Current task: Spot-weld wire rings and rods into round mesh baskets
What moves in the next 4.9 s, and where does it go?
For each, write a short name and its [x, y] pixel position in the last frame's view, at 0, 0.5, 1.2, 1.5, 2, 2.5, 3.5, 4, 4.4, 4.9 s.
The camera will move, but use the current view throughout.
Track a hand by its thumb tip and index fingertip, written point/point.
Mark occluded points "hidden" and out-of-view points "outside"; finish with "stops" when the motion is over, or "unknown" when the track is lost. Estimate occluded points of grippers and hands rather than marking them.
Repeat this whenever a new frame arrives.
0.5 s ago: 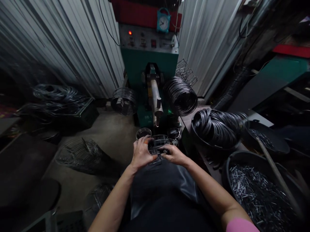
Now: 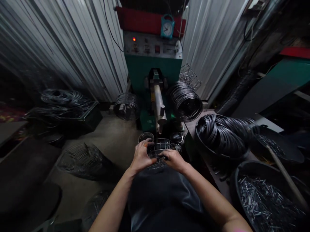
curved wire mesh basket: [159, 152] [160, 147] [158, 143] [159, 144] [159, 138] [156, 138] [162, 156] [161, 156] [160, 152] [159, 147]
bunch of short metal rods: hidden hidden hidden hidden [181, 172] [184, 163] hidden hidden hidden hidden
left hand: [153, 158]/[153, 144] [155, 149]/[154, 137] [156, 141]/[155, 130] [156, 141]/[155, 131] [156, 136]/[154, 126] [152, 144]/[144, 128] [158, 162]/[157, 150] [157, 163]/[156, 150] [156, 157]/[155, 145] [158, 146]/[156, 135]
right hand: [162, 159]/[157, 157] [162, 150]/[158, 148] [162, 141]/[158, 140] [163, 144]/[161, 139] [176, 162]/[178, 163] [183, 158]/[183, 157] [167, 159]/[162, 158] [163, 163]/[160, 160] [161, 157]/[158, 155] [161, 144]/[160, 145]

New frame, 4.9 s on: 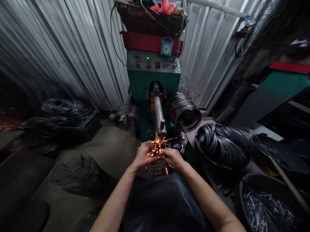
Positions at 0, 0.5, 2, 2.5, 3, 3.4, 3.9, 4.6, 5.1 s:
curved wire mesh basket: [158, 158] [158, 154] [157, 156] [157, 152] [156, 149] [155, 147] [148, 174] [152, 168] [159, 168]
bunch of short metal rods: hidden hidden [175, 198] [181, 187] [186, 177] [187, 190] [190, 193] [180, 180] [162, 170]
right hand: [161, 156]/[159, 156] [163, 154]/[161, 151] [169, 198]/[169, 197] unknown

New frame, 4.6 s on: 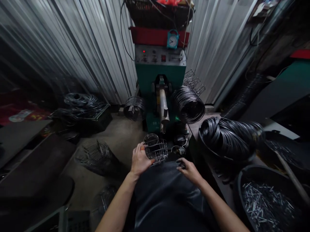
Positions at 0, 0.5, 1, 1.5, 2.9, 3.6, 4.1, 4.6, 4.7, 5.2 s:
curved wire mesh basket: [156, 152] [162, 153] [162, 149] [163, 144] [162, 137] [159, 136] [160, 148] [165, 151] [165, 153] [163, 153]
bunch of short metal rods: [181, 165] [165, 155] hidden hidden [183, 164] [184, 157] [184, 167] [169, 152] [168, 154] hidden
left hand: [152, 158]/[148, 146] [157, 159]/[155, 147] [157, 154]/[156, 142] [159, 145]/[158, 134] [161, 135]/[157, 127] [155, 142]/[147, 132] [156, 156]/[150, 139] [162, 159]/[159, 141] stops
right hand: [178, 168]/[176, 164] [164, 156]/[160, 154] [163, 155]/[159, 153] [165, 147]/[161, 146] [182, 163]/[183, 162] [183, 152]/[184, 152] [180, 166]/[179, 166] [168, 154]/[166, 151] [167, 156]/[163, 155] [165, 159]/[161, 157]

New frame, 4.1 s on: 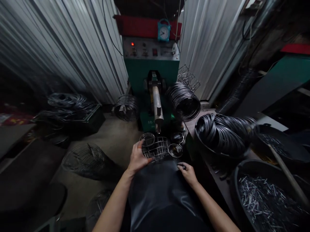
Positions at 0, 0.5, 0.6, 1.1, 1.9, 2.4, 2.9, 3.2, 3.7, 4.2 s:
curved wire mesh basket: [155, 150] [160, 151] [161, 154] [159, 154] [158, 144] [157, 141] [156, 137] [157, 137] [158, 140] [159, 144]
bunch of short metal rods: [182, 166] [165, 152] [164, 155] hidden hidden hidden [180, 169] [179, 163] [182, 177] [184, 179]
left hand: [151, 157]/[145, 140] [158, 160]/[154, 142] [157, 161]/[154, 142] [155, 160]/[153, 140] [154, 146]/[152, 130] [157, 141]/[153, 127] [156, 138]/[151, 124] [157, 135]/[151, 123] [156, 141]/[151, 128] [157, 145]/[152, 130]
right hand: [177, 166]/[176, 165] [164, 155]/[161, 152] [163, 157]/[159, 156] [161, 160]/[157, 158] [160, 147]/[157, 146] [162, 142]/[157, 140] [177, 158]/[179, 161] [177, 163]/[178, 160] [180, 168]/[180, 168] [183, 174]/[182, 172]

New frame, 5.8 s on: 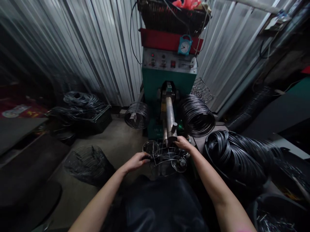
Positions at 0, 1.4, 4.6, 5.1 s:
curved wire mesh basket: [164, 155] [139, 172] hidden hidden
left hand: [150, 161]/[152, 158] [97, 228]/[98, 224] [142, 154]/[141, 146] [143, 135]/[145, 133]
right hand: [171, 141]/[171, 144] [148, 172]/[152, 172] unknown

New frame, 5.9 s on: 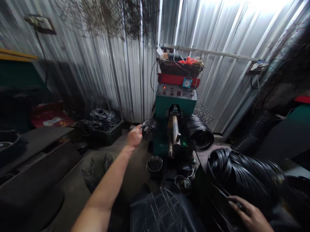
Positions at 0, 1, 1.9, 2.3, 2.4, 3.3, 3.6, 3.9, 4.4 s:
round wire grid: [163, 210] [160, 217] stops
wire ring: [220, 205] [161, 222] [160, 221] [160, 221] [159, 223] [161, 225] [161, 223] stops
wire ring: [144, 129] [160, 216] stops
left hand: [140, 129]/[140, 126] [143, 209]/[143, 205] [145, 210]/[144, 201] [140, 224]/[144, 207] outside/[145, 207] [142, 212]/[141, 200] [148, 207]/[147, 200] [147, 209]/[147, 201] outside/[145, 202]
right hand: [227, 200]/[225, 198] [179, 204]/[180, 206] [179, 207]/[177, 203] [179, 220]/[176, 204] [179, 223]/[176, 204] [182, 215]/[182, 207] [181, 212]/[179, 205] [180, 212]/[177, 205] [179, 219]/[177, 207]

